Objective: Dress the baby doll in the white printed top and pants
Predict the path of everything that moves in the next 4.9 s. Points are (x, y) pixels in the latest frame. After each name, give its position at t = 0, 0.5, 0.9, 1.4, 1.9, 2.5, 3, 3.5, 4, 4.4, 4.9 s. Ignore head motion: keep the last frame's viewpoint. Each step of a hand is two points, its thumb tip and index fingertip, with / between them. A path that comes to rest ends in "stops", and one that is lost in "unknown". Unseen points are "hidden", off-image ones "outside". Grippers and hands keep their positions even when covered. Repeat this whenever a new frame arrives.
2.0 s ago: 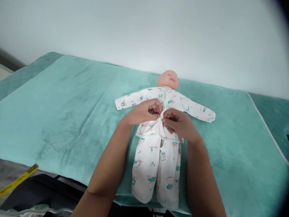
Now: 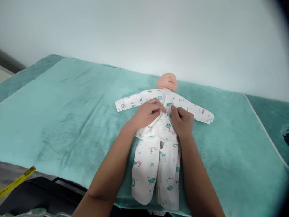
left hand: (157, 111)/(166, 114) (157, 111)/(162, 116) (158, 107)/(167, 108) (157, 103)/(161, 104) (131, 111)/(132, 101) (118, 111)/(120, 104) (113, 104)/(115, 98) (133, 130)/(133, 122) (137, 135)/(136, 136) (139, 134)/(137, 135) (139, 134)/(137, 135)
right hand: (172, 108)/(175, 119) (164, 141)/(169, 137) (168, 140)/(177, 146) (175, 112)/(175, 119) (183, 115)/(185, 112) (208, 115)/(209, 116) (211, 109)/(212, 110) (193, 138)/(192, 136) (183, 145)/(184, 149) (190, 154)/(188, 154) (159, 138)/(155, 137)

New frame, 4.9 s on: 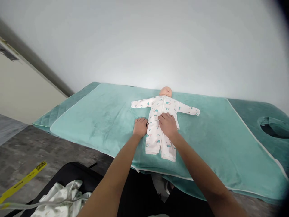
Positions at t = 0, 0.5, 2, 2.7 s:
left hand: (149, 123)/(147, 125) (149, 124)/(148, 125) (147, 124)/(147, 126) (138, 112)/(138, 106)
right hand: (161, 121)/(159, 121) (160, 150)/(158, 142) (174, 125)/(174, 129) (190, 116)/(196, 111)

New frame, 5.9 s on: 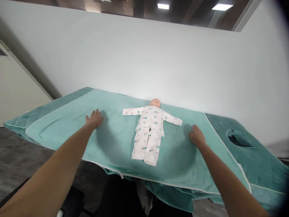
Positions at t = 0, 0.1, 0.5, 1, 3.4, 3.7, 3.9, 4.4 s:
crumpled off-white baby clothes: hidden hidden hidden hidden (149, 111) (164, 119) (176, 131) (181, 132)
right hand: (189, 132)/(189, 125) (181, 128)/(183, 124) (188, 126)/(192, 123) (195, 128)/(199, 126) (138, 124)/(151, 104) (168, 122)/(172, 109) (174, 133)/(176, 122) unknown

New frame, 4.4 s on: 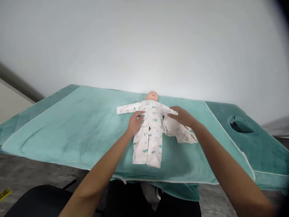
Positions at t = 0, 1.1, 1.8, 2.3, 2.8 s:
left hand: (142, 116)/(145, 112) (148, 104)/(152, 101) stops

